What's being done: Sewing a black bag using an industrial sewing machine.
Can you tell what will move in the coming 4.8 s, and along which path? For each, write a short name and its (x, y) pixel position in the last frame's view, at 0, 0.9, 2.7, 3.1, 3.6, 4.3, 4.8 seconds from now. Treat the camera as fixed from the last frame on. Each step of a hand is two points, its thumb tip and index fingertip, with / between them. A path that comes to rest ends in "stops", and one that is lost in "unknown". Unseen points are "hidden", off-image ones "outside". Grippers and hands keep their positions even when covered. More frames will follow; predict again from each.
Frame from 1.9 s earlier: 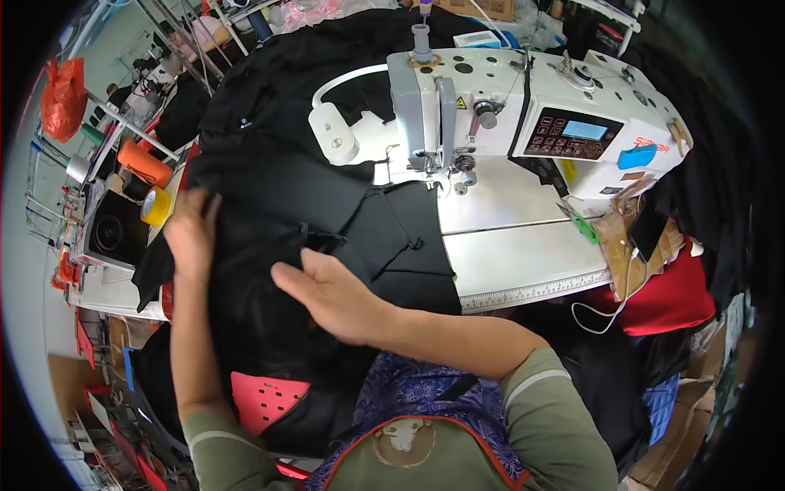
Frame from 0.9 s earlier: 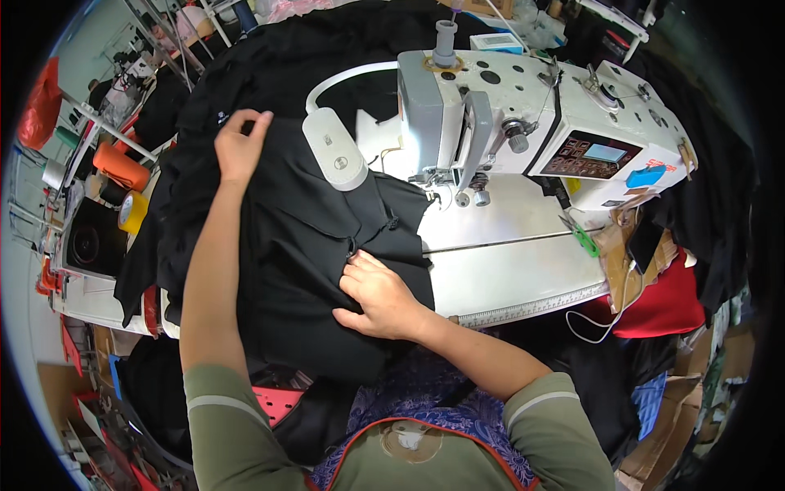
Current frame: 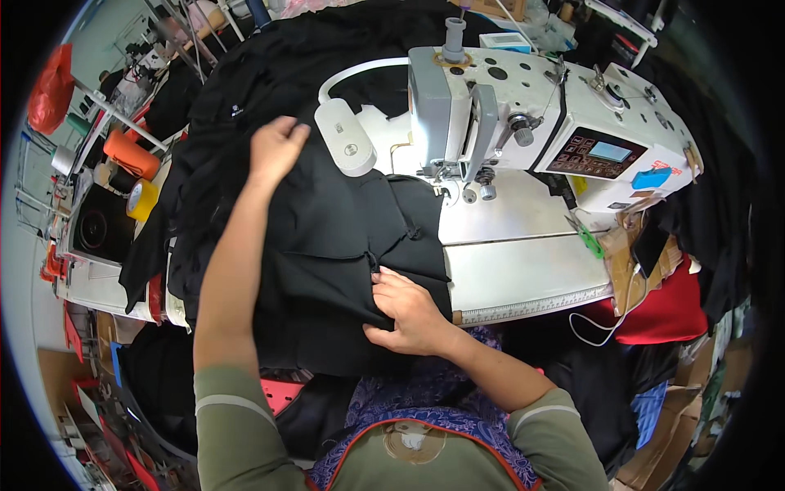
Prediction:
black fabric bag: (337, 252) (345, 258) (365, 268) (378, 256) (366, 263) (357, 266) (365, 266)
left hand: (308, 133)/(300, 127) (312, 263)/(300, 217) (378, 214)/(391, 192) (355, 198)/(367, 179) (399, 219)/(417, 203) (331, 311)/(320, 302) (415, 214)/(422, 204)
right hand: (372, 325)/(375, 303) (383, 292)/(372, 267) (404, 288)/(400, 254) (387, 269)/(398, 224) (385, 339)/(396, 287) (352, 268)/(352, 262) (433, 273)/(438, 251)

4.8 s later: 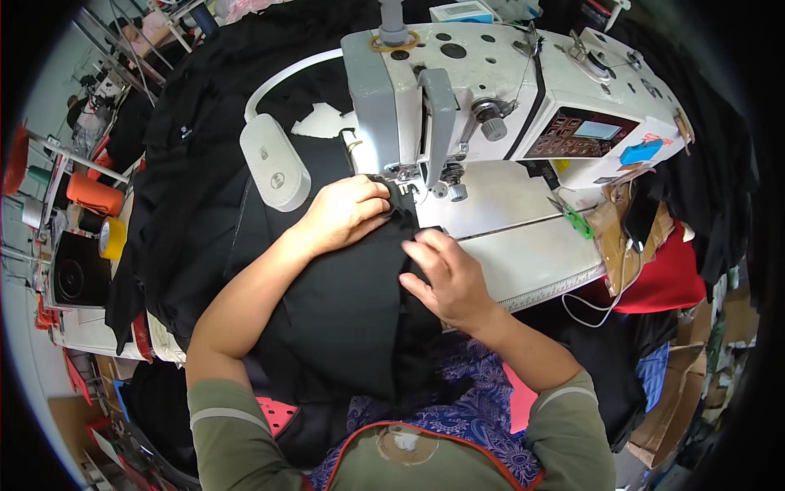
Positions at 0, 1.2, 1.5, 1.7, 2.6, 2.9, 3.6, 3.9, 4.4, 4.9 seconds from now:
black fabric bag: (334, 285) (347, 277) (348, 274) (347, 276) (341, 279) (341, 281) (342, 274) stops
left hand: (379, 218)/(384, 207) (392, 214)/(381, 208) (390, 213)/(384, 208) (388, 221)/(399, 210) (374, 225)/(393, 212) (378, 223)/(395, 212) (378, 210)/(399, 203) (376, 203)/(392, 198) (382, 209)/(388, 204) (384, 206)/(394, 198)
right hand: (407, 280)/(408, 259) (428, 258)/(417, 228) (428, 249)/(418, 239) (430, 250)/(419, 240) (417, 260)/(411, 247) (421, 263)/(414, 245) (423, 253)/(415, 238) (416, 254)/(412, 235) (419, 257)/(414, 235) (418, 248)/(413, 229)

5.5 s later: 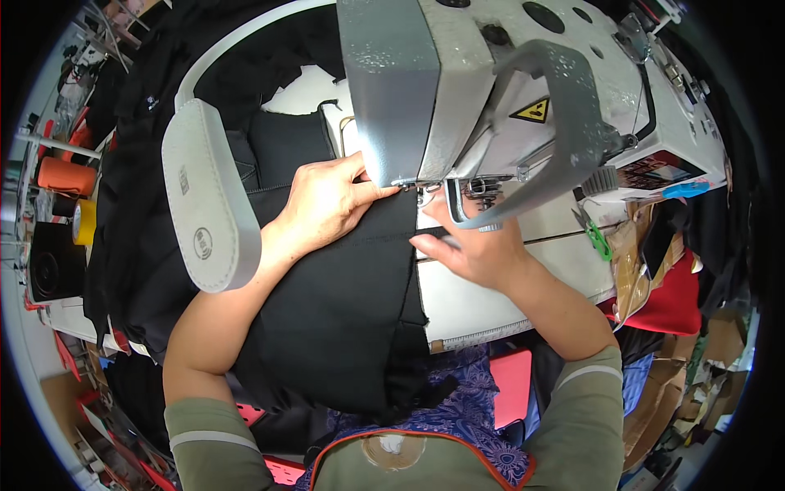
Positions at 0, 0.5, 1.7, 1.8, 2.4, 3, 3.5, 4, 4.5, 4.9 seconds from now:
black fabric bag: (329, 270) (321, 271) (327, 265) (328, 264) (330, 259) (311, 256) (308, 268) (307, 258) (314, 244) (307, 236)
left hand: (377, 195)/(393, 188) (362, 284)/(385, 250) (379, 253)/(400, 220) (378, 249)/(401, 220) (388, 241)/(397, 196) (390, 322)/(406, 271) (378, 256)/(385, 248) (386, 250)/(395, 239) (401, 247)/(401, 221) (369, 305)/(373, 260)
right hand: (418, 249)/(433, 215) (418, 285)/(434, 273) (420, 305)/(432, 285) (420, 304)/(431, 284) (421, 280)/(422, 262) (420, 305)/(423, 275) (412, 313)/(410, 287) (419, 313)/(420, 282) (417, 296)/(417, 263) (416, 299)/(414, 276)

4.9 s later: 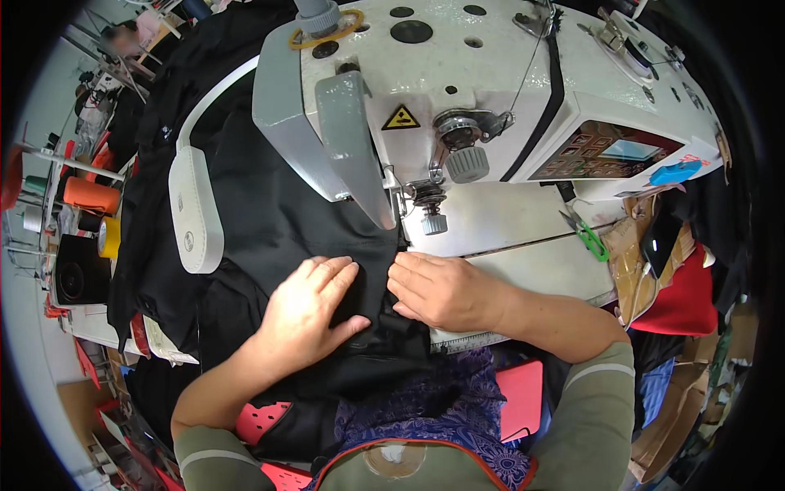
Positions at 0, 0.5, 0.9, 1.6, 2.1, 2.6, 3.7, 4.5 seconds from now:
black fabric bag: (300, 252) (294, 259) (291, 257) (303, 247) (308, 238) (308, 237) (281, 268) (258, 258)
left hand: (358, 313)/(358, 272) (351, 262)/(354, 251) (350, 291)/(367, 263) (381, 305)/(386, 250) (381, 274)/(385, 223) (374, 257)/(370, 212) (224, 271)/(222, 181) (326, 294)/(295, 229)
right hand: (404, 308)/(400, 285) (404, 298)/(388, 272) (404, 306)/(398, 290) (413, 308)/(398, 290) (422, 293)/(398, 269) (423, 282)/(394, 250) (308, 277)/(293, 267) (263, 388)/(260, 377)

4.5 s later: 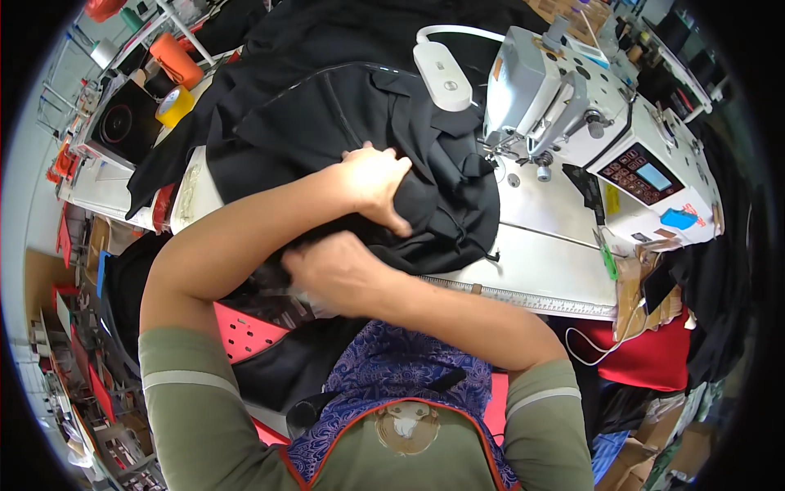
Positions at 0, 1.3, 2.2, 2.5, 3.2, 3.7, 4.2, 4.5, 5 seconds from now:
black fabric bag: (358, 166) (339, 186) (366, 186) (360, 188) (372, 202) (382, 201) (390, 198) (386, 185) (377, 187)
left hand: (396, 225)/(388, 163) (196, 62)/(179, 48) (320, 197)/(339, 146) (313, 138)/(331, 119) (352, 199)/(360, 147) (377, 258)/(388, 245) (455, 242)/(473, 211) (442, 220)/(456, 208) (443, 218)/(464, 189)
right hand: (302, 288)/(304, 275) (324, 321)/(312, 304) (382, 301)/(381, 259) (395, 305)/(399, 251) (383, 288)/(374, 252) (432, 294)/(426, 258) (429, 285)/(425, 257) (458, 292)/(459, 279) (445, 290)/(451, 280)

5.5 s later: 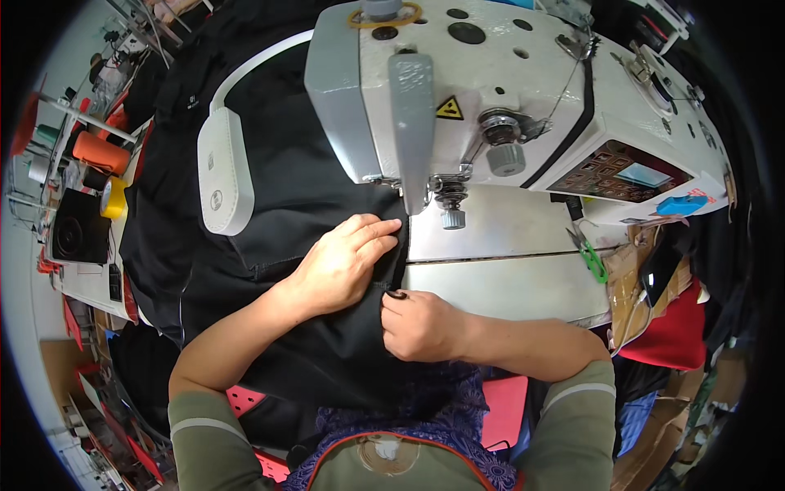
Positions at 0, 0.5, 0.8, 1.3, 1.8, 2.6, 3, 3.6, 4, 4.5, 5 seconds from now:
black fabric bag: (288, 252) (289, 255) (294, 251) (294, 254) (298, 255) (299, 252) (289, 249) (294, 244) (295, 244) (303, 239) (302, 228)
left hand: (377, 268)/(394, 240) (386, 242)/(394, 203) (389, 235)/(393, 201) (369, 294)/(390, 262) (376, 292)/(380, 283) (383, 281)/(393, 258) (384, 270)/(391, 237) (343, 296)/(342, 282) (355, 290)/(363, 279) (373, 284)/(380, 269) (377, 259)/(379, 243)
right hand: (395, 340)/(401, 334) (393, 323)/(404, 323) (395, 323)/(407, 325) (405, 339)/(410, 332) (403, 343)/(402, 330) (407, 321)/(406, 315) (413, 308)/(410, 298) (404, 327)/(403, 314) (404, 326)/(412, 322) (414, 324)/(420, 320) (420, 284)/(409, 269)

